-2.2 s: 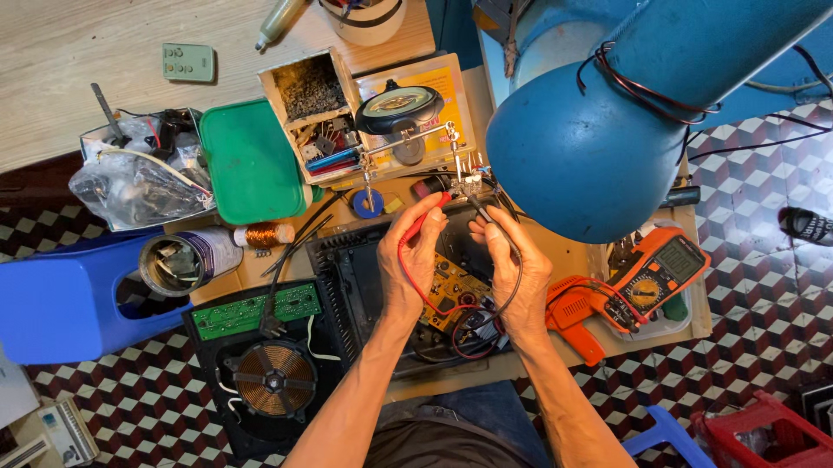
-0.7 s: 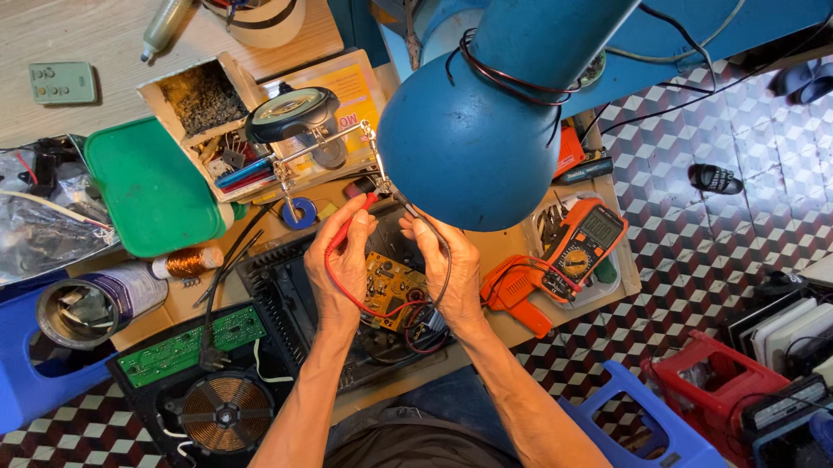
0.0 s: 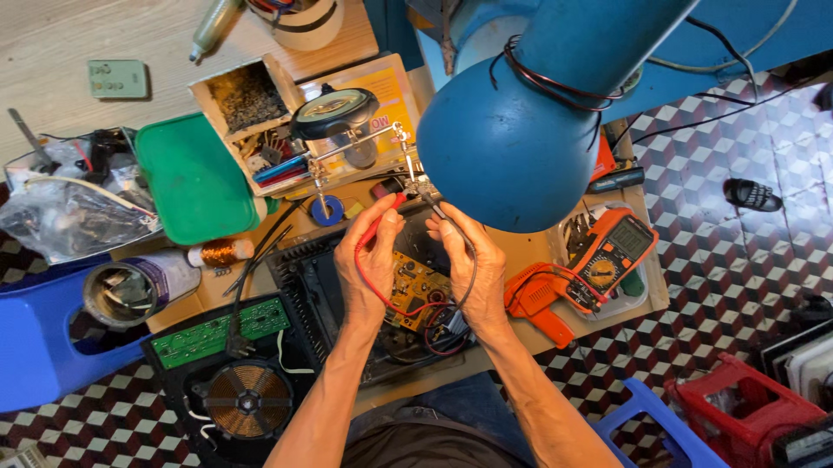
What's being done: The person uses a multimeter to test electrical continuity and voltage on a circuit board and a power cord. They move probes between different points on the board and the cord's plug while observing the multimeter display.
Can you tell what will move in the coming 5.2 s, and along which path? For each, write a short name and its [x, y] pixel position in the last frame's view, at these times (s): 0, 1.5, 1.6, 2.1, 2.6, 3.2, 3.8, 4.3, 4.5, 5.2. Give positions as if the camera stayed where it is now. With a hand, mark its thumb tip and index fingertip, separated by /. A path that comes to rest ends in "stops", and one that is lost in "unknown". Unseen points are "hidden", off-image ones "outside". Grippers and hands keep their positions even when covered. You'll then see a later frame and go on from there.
red multimeter probe: [388, 211] [433, 252] stops
left hand: [393, 215]/[391, 198] [564, 217]/[550, 196] [589, 174]/[568, 140] [583, 104]/[560, 50] [608, 119]/[580, 62] [643, 175]/[620, 125] [628, 271]/[612, 239] [505, 300]/[493, 278] [485, 321]/[477, 298] [405, 179]/[403, 168]
right hand: [446, 225]/[441, 205] outside/[806, 17] outside outside outside outside outside [739, 122]/[715, 116] [513, 210]/[513, 183] [471, 181]/[471, 163]

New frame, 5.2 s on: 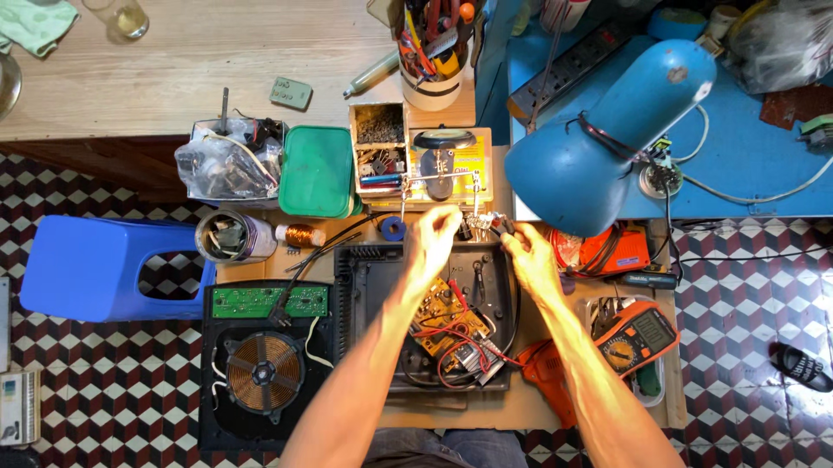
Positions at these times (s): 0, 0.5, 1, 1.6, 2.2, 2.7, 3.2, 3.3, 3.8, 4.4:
small circuit module: [483, 222] [485, 220] [493, 238] [517, 288] [522, 324] [521, 333] [502, 337] [504, 337] [503, 333] [500, 326]
black cable with red alligator clip: [502, 227] [502, 237] [502, 246] [533, 298] [539, 322] [537, 326] [526, 334] [521, 329] [523, 330] [523, 318]
left hand: [458, 216]/[457, 210] [478, 193]/[473, 199] [474, 194]/[469, 204] [511, 320]/[486, 278] [509, 341]/[508, 303] [514, 355]/[506, 334] [496, 363]/[487, 342] [497, 363]/[488, 343] [495, 350]/[488, 336] [493, 352]/[488, 335]
right hand: [505, 237]/[508, 226] [507, 231]/[509, 235] [519, 260]/[516, 249] [550, 316]/[544, 297] [559, 334]/[544, 316] [550, 332]/[538, 317] [549, 326]/[537, 312] [542, 332]/[533, 319] [528, 344]/[523, 323] [532, 334]/[521, 319]

